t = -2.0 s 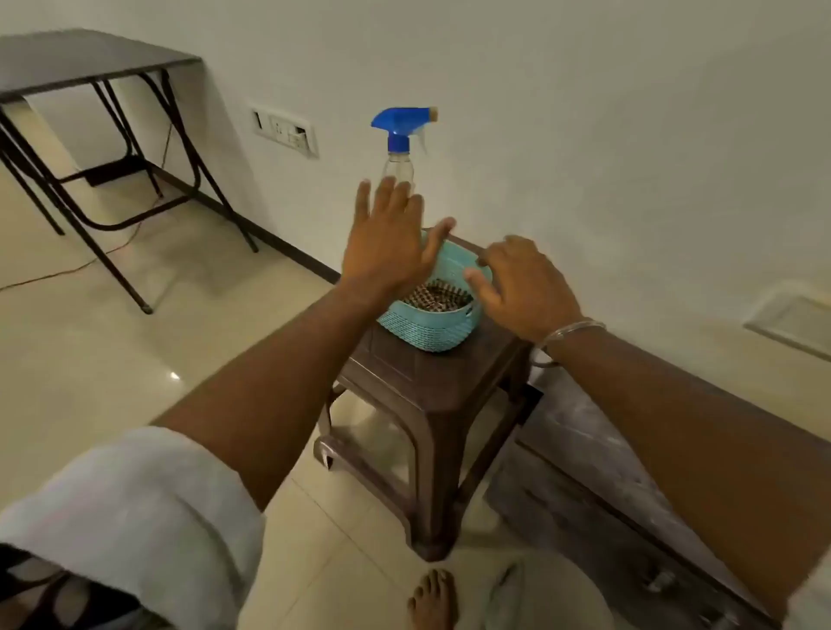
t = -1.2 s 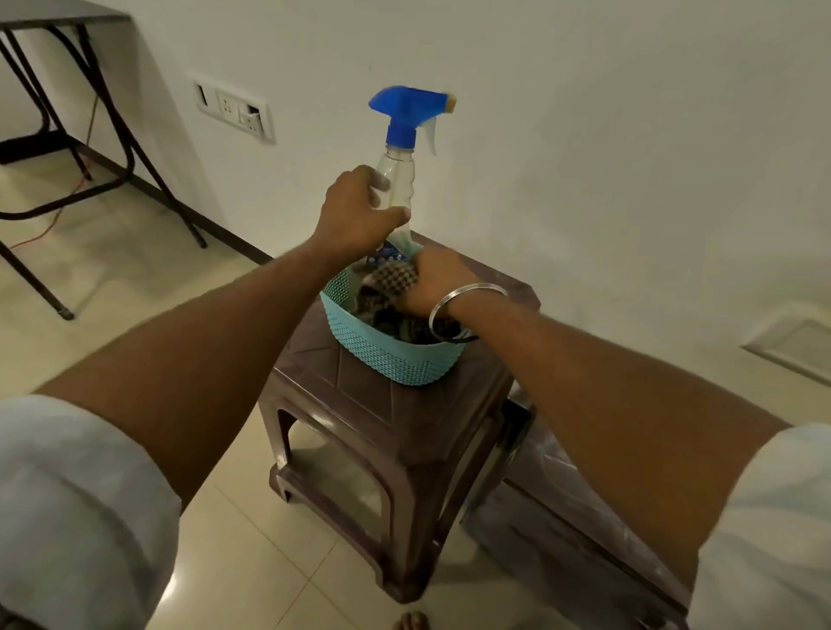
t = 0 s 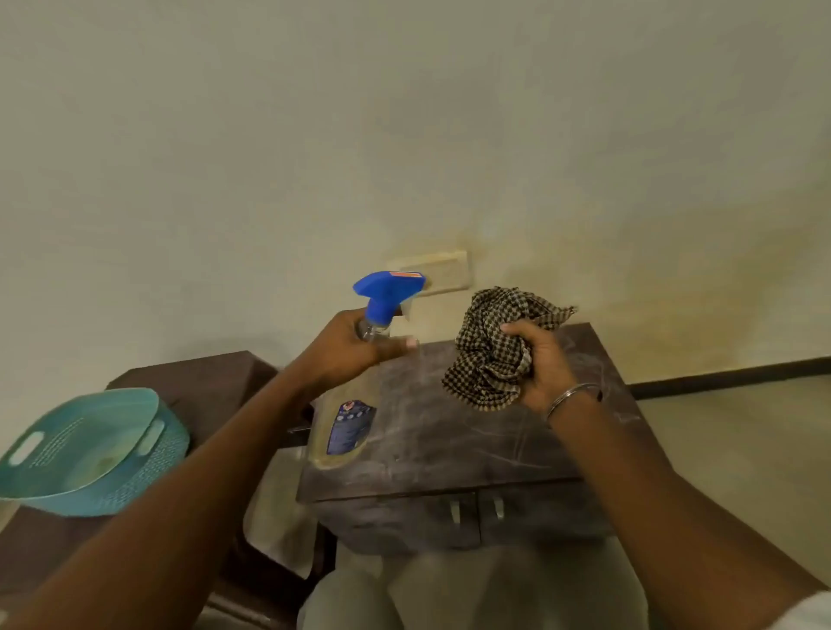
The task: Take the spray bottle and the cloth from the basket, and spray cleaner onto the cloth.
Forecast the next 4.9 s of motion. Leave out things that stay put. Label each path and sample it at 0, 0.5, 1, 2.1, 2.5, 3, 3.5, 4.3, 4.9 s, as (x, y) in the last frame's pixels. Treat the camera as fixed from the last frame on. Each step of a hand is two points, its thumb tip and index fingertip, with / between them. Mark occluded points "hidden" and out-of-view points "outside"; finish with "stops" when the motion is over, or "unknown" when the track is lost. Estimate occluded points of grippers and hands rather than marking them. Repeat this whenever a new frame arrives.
clear spray bottle with blue trigger head: (362, 372) (427, 460) (457, 489) (447, 487) (442, 486) (438, 484) (301, 366) outside (70, 400)
black and beige checkered cloth: (493, 347) (532, 396) (544, 402) (547, 406) (546, 406) (547, 407) (505, 390) (239, 394) (346, 415)
left hand: (413, 338)/(410, 328) (479, 416)/(462, 412) (518, 448)/(498, 437) (517, 440)/(492, 430) (515, 442)/(494, 434) (511, 435)/(485, 429) (318, 283)/(319, 300) outside (40, 335)/(46, 358)
right hand: (497, 330)/(485, 327) (543, 382)/(527, 372) (559, 398)/(536, 381) (561, 401)/(539, 385) (559, 400)/(536, 386) (560, 401)/(537, 387) (521, 369)/(501, 357) (231, 370)/(223, 371) (336, 395)/(332, 394)

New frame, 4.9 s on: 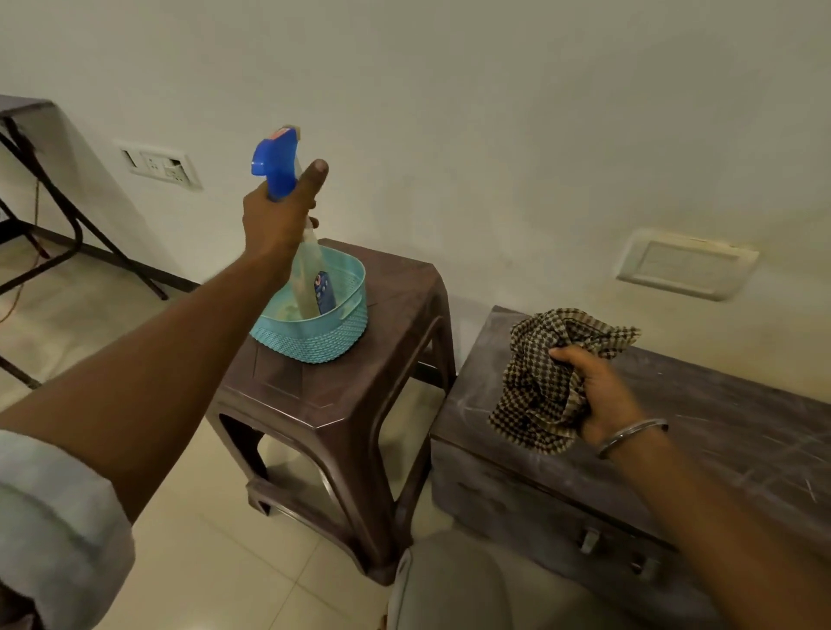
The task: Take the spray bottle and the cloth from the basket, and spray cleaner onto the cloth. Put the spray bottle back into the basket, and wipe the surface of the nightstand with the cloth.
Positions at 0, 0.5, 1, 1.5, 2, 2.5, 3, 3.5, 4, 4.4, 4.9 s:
clear spray bottle with blue trigger head: (303, 239) (313, 289) stops
black and beige checkered cloth: (548, 378) (651, 439) (547, 414) (532, 425) (470, 407) (452, 426) (456, 429) (471, 404) (464, 420) (472, 395) (472, 397)
left hand: (321, 161)/(308, 189) (441, 329)/(435, 314) (418, 389)/(425, 401) (416, 387)/(430, 402) (419, 409)/(422, 415) (422, 415)/(443, 409) (420, 411)/(443, 408) (426, 388)/(458, 384) (436, 383)/(459, 375) (437, 379)/(460, 372) (450, 365)/(468, 364)
right hand: (548, 352)/(535, 347) (649, 414)/(639, 408) (537, 411)/(538, 393) (546, 388)/(516, 389) (461, 419)/(466, 402) (448, 435)/(435, 413) (460, 436)/(437, 410) (473, 411)/(462, 396) (472, 429)/(449, 409) (473, 402)/(461, 389) (476, 402)/(459, 390)

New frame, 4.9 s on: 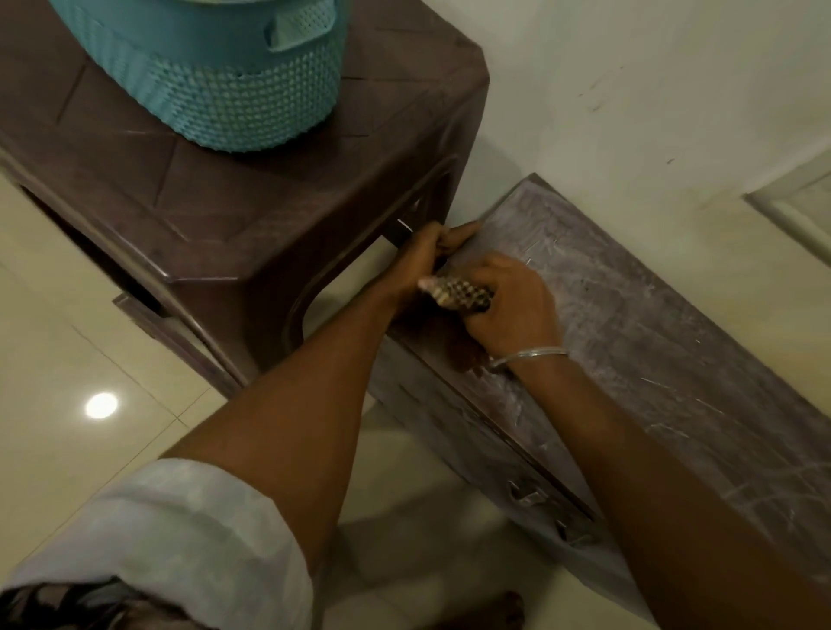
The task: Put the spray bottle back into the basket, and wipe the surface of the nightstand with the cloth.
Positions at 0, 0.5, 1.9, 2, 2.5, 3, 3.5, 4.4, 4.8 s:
black and beige checkered cloth: (461, 295) (484, 267) (508, 219) (504, 226) (528, 188) (511, 206) (506, 226) (537, 204) (495, 227)
left hand: (446, 237)/(470, 244) (454, 232)/(467, 237) (469, 221)/(475, 253) (466, 224)/(473, 252) (482, 215)/(489, 214) (484, 214)/(490, 243) (469, 223)/(483, 247) (481, 212)/(485, 239) (467, 227)/(474, 258)
right hand: (464, 303)/(448, 278) (489, 278)/(475, 248) (510, 225)/(500, 202) (510, 233)/(498, 212) (534, 192)/(531, 175) (521, 212)/(510, 190) (514, 238)/(501, 213) (550, 209)/(547, 196) (507, 236)/(496, 206)

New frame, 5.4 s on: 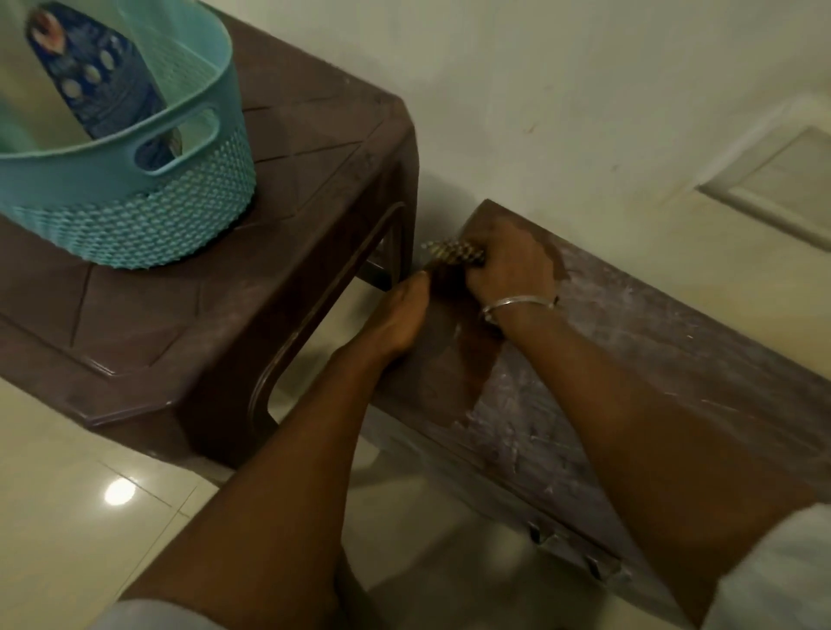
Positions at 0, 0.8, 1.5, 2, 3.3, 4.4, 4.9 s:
black and beige checkered cloth: (460, 253) (410, 402) (430, 285) (432, 419) (485, 398) (500, 390) (512, 330)
left hand: (425, 268)/(432, 280) (359, 342)/(400, 325) (352, 338)/(395, 323) (415, 347)/(404, 310) (425, 345)/(418, 310) (432, 348)/(422, 310) (451, 302)/(443, 263)
right hand: (476, 259)/(467, 240) (423, 407)/(408, 383) (438, 293)/(433, 274) (439, 440)/(435, 432) (497, 421)/(479, 382) (518, 406)/(504, 370) (524, 348)/(515, 318)

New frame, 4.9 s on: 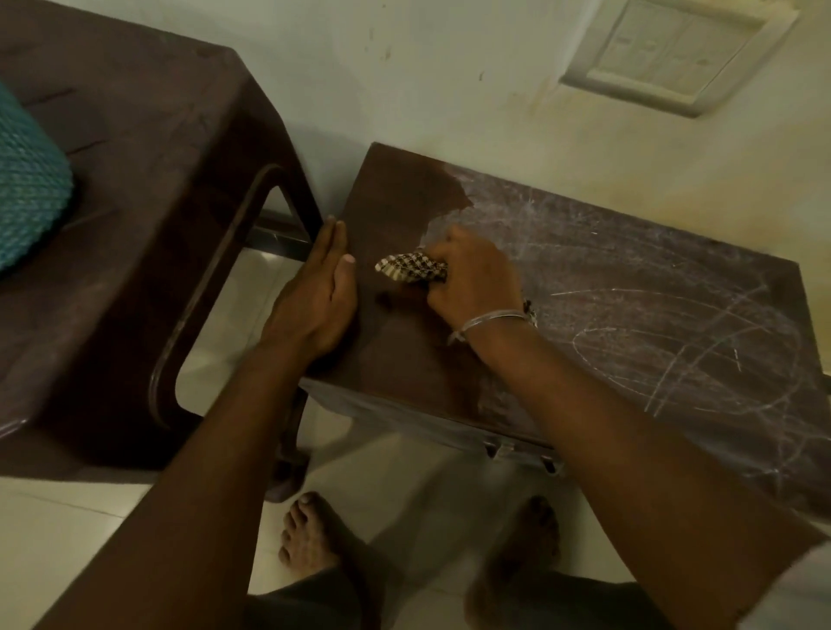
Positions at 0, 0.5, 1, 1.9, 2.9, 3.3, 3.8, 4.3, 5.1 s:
black and beige checkered cloth: (418, 268) (422, 257) (432, 248) (447, 172) (468, 188) (478, 204) (485, 172) (478, 193) (477, 246)
left hand: (349, 254)/(336, 217) (361, 222)/(344, 190) (366, 210)/(349, 179) (370, 203)/(352, 173) (371, 211)/(354, 180) (374, 220)/(355, 187) stops
right hand: (433, 282)/(419, 255) (442, 267)/(425, 240) (447, 261)/(431, 232) (463, 181)/(452, 166) (485, 195)/(469, 181) (492, 213)/(473, 195) (502, 185)/(489, 164) (495, 205)/(486, 188) (493, 256)/(483, 239)

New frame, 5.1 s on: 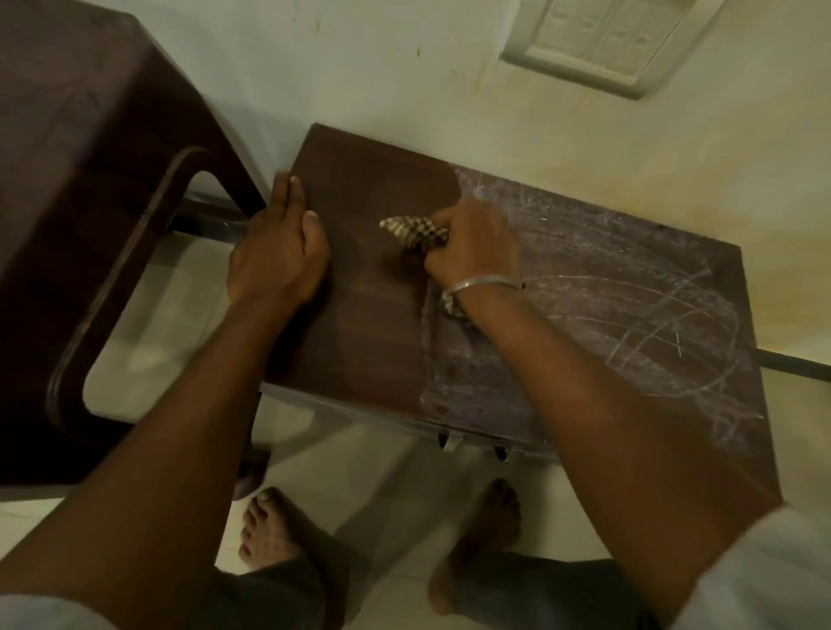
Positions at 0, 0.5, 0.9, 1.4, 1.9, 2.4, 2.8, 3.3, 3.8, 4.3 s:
black and beige checkered cloth: (421, 234) (425, 228) (425, 229) (408, 297) (416, 319) (407, 366) (435, 393) (443, 391) (459, 337) (459, 322)
left hand: (314, 209)/(292, 172) (321, 201)/(294, 177) (319, 249)/(292, 218) (368, 321)/(346, 264) (385, 336)/(375, 279) (386, 336)/(369, 281) (431, 362)/(420, 312) (427, 349)/(415, 298) (442, 347)/(438, 290) (441, 347)/(436, 291)
right hand: (437, 244)/(427, 226) (427, 245)/(432, 249) (426, 246)/(430, 242) (422, 312)/(420, 295) (422, 334)/(419, 320) (420, 383)/(414, 366) (446, 405)/(438, 395) (455, 405)/(446, 385) (474, 353)/(467, 334) (473, 333)/(466, 312)

